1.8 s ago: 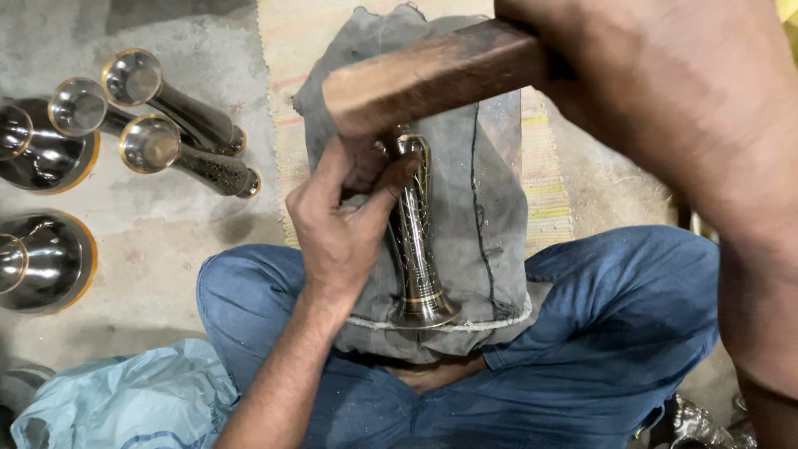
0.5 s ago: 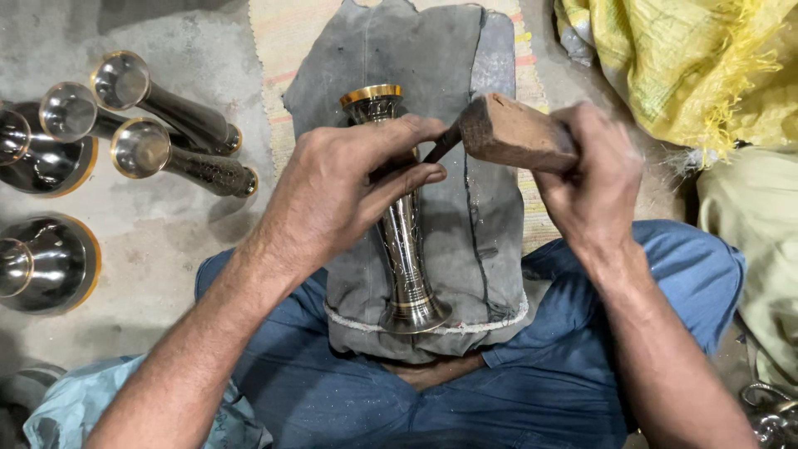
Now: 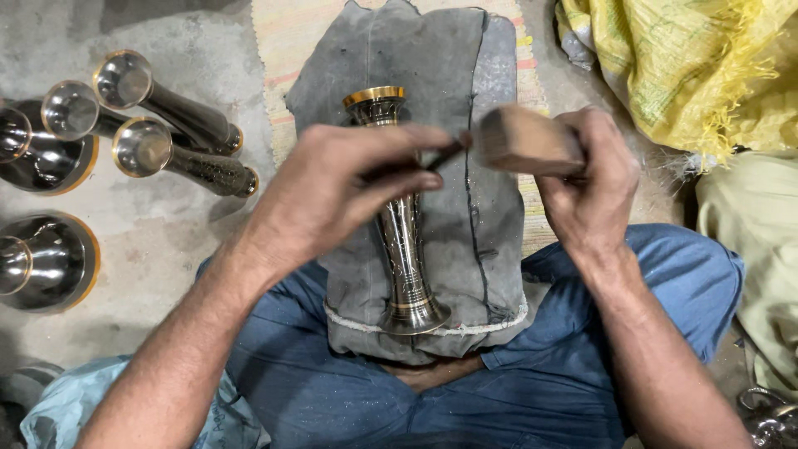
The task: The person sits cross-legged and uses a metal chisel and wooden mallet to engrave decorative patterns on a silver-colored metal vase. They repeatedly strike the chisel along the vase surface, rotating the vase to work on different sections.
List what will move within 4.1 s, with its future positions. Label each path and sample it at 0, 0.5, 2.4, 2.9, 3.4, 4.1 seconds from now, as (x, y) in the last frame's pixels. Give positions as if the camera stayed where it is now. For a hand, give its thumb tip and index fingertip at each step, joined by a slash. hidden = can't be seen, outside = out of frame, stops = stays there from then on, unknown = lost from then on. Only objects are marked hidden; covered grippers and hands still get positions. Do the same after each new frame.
dark metal chisel: (434, 162) (438, 180) (365, 141) (409, 125) (438, 155) (437, 149)
wooden block mallet: (549, 145) (610, 133) hidden hidden (564, 129) (567, 146)
left hand: (430, 189)/(443, 141) (424, 203)/(455, 159) (388, 153)/(360, 138) (415, 156)/(407, 117) (441, 178)/(454, 130) (432, 180)/(453, 133)
right hand: (536, 154)/(559, 135) (550, 134)/(579, 130) unknown

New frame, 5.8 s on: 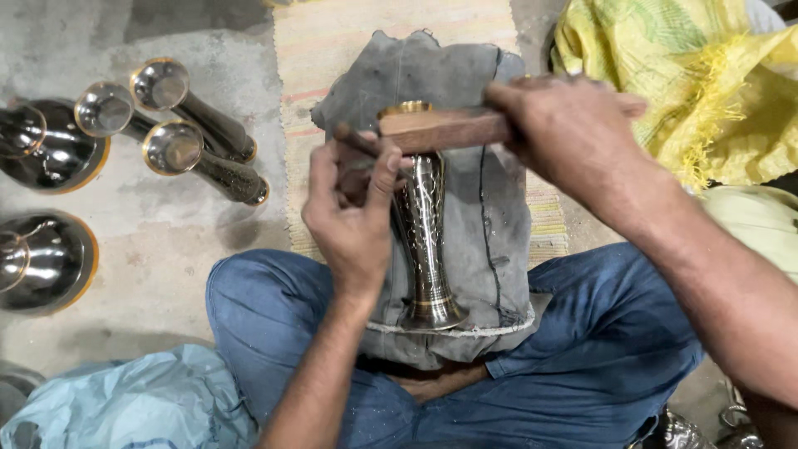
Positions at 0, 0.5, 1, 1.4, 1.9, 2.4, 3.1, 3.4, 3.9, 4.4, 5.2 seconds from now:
dark metal chisel: (373, 150) (377, 159) (409, 136) (409, 134) (444, 141) (454, 155) (457, 191) (444, 157) (454, 170) (450, 171) (373, 141)
wooden block mallet: (493, 125) (509, 89) (532, 38) (526, 85) (560, 121) (547, 158) (567, 189) (571, 169) (590, 160) (601, 158) (465, 29)
left hand: (389, 153)/(370, 140) (393, 161)/(365, 160) (423, 160)/(403, 118) (420, 154)/(404, 113) (444, 169)/(446, 119) (448, 181)/(457, 135) (441, 209)/(467, 177) (441, 178)/(460, 146) (439, 191)/(466, 156) (434, 188)/(461, 152) (392, 146)/(364, 141)

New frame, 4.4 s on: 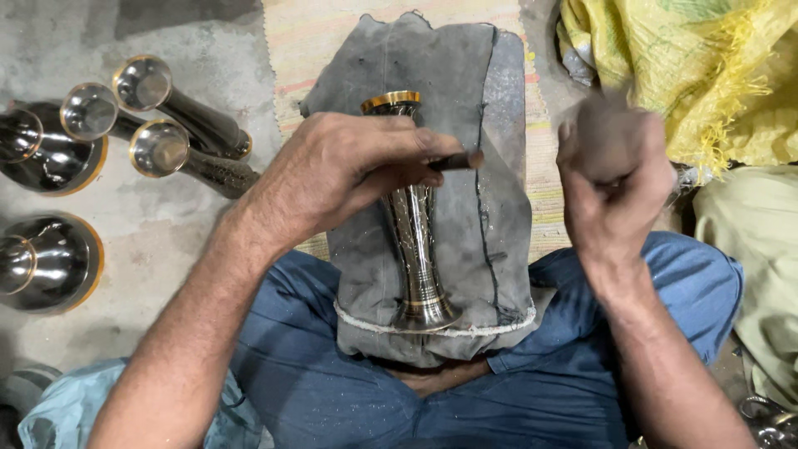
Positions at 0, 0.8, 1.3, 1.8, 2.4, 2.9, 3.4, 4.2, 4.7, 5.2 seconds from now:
dark metal chisel: (443, 163) (362, 134) (376, 130) (407, 110) (445, 122) (466, 149) (470, 175) (428, 160) (376, 133) (369, 139)
wooden block mallet: (607, 143) (452, 9) (494, 9) (532, 9) (588, 78) (604, 156) (634, 173) (576, 164) (505, 58) (434, 23)
left hand: (426, 182)/(453, 143) (383, 138)/(353, 134) (393, 133)/(363, 134) (416, 133)/(400, 94) (446, 151)/(451, 101) (460, 175)/(480, 129) (446, 190)/(481, 158) (431, 184)/(454, 148) (394, 143)/(373, 117) (391, 141)/(368, 146)
right hand: (563, 142)/(599, 132) (517, 23)/outside unknown

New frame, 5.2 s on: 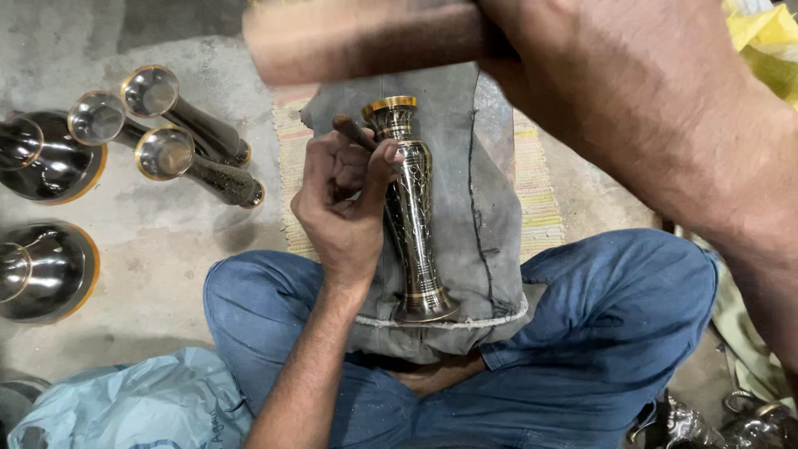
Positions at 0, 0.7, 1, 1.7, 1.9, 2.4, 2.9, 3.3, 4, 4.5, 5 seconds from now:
dark metal chisel: (368, 142) (378, 126) (395, 114) (408, 115) (412, 118) (448, 127) (472, 170) (264, 139) (307, 191) (284, 200) (373, 198)
wooden block mallet: (430, 32) (470, 20) (485, 30) (510, 43) (515, 57) (569, 94) (561, 182) (538, 250) (464, 346) (427, 326) (411, 353)
left hand: (389, 144)/(367, 148) (395, 134)/(373, 114) (405, 132)/(389, 111) (416, 137)/(398, 114) (421, 139)/(405, 109) (447, 155)/(450, 114) (459, 191)/(482, 160) (293, 163)/(288, 146) (317, 200)/(305, 179) (304, 192)/(293, 177) (389, 207)/(372, 179)
right hand: (538, 5)/(521, 4) (517, 47)/(553, 12) (527, 44)/(548, 20) (544, 71)/(560, 28) (544, 77)/(554, 37) (540, 139)/(562, 115) (541, 153)/(565, 157) (508, 235)/(517, 219) (478, 354)/(453, 310) (387, 360)/(388, 329) (425, 349)/(394, 320)

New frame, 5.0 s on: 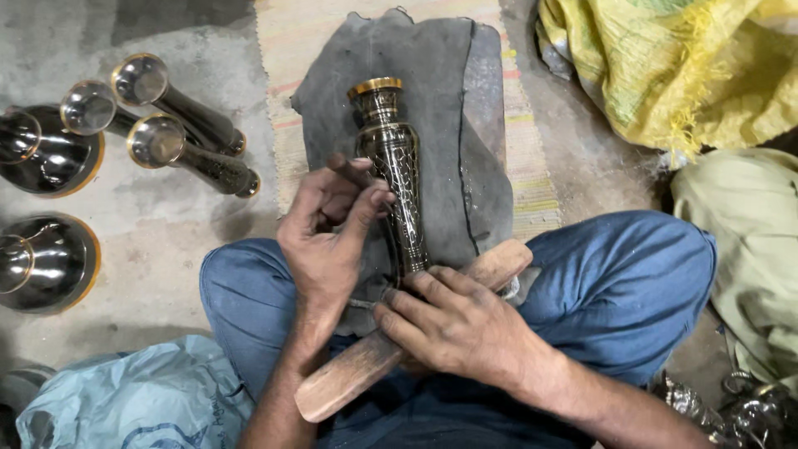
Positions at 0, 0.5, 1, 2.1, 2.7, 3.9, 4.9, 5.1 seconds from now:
dark metal chisel: (364, 182) (385, 154) (400, 146) (439, 170) (456, 183) (450, 192) (275, 190) (283, 173)
wooden block mallet: (405, 337) (475, 113) (513, 49) (554, 141) (637, 156) (633, 181) (440, 333) (438, 338)
left hand: (380, 191)/(362, 163) (394, 175)/(383, 138) (409, 168)/(401, 129) (442, 193)/(445, 150) (443, 205)/(457, 165) (438, 214)/(456, 177) (271, 174)/(260, 163) (293, 166)/(283, 155)
right hand: (419, 333)/(388, 304) (498, 145)/(508, 99) (518, 99)/(525, 48) (600, 165)/(604, 149) (617, 173)/(632, 173) (591, 156)/(607, 148) (463, 347)/(447, 297) (460, 336)/(440, 292)

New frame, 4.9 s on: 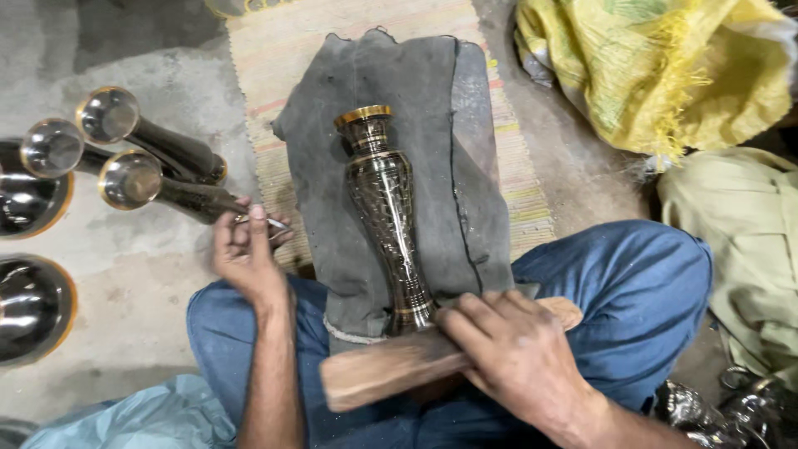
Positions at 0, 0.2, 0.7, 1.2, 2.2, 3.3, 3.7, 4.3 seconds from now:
dark metal chisel: (262, 218) (269, 199) (253, 222) (284, 261) (326, 255) (332, 210) (322, 206) (394, 128)
wooden block mallet: (443, 355) (442, 362) (395, 341) (441, 365) (472, 345) (471, 324) (473, 319) (521, 174)
left hand: (256, 202)/(244, 191) (279, 192)/(267, 180) (260, 214)/(244, 203) (298, 260)/(281, 240) (338, 257)/(327, 236) (350, 217)/(337, 192) (341, 208)/(324, 185) (402, 152)/(398, 110)
right hand: (467, 368)/(448, 319) (463, 358)/(441, 315) (371, 376)/(368, 355) (442, 357)/(420, 336) (486, 352)/(469, 311) (477, 347)/(459, 295) (483, 335)/(469, 291) (518, 223)/(530, 148)

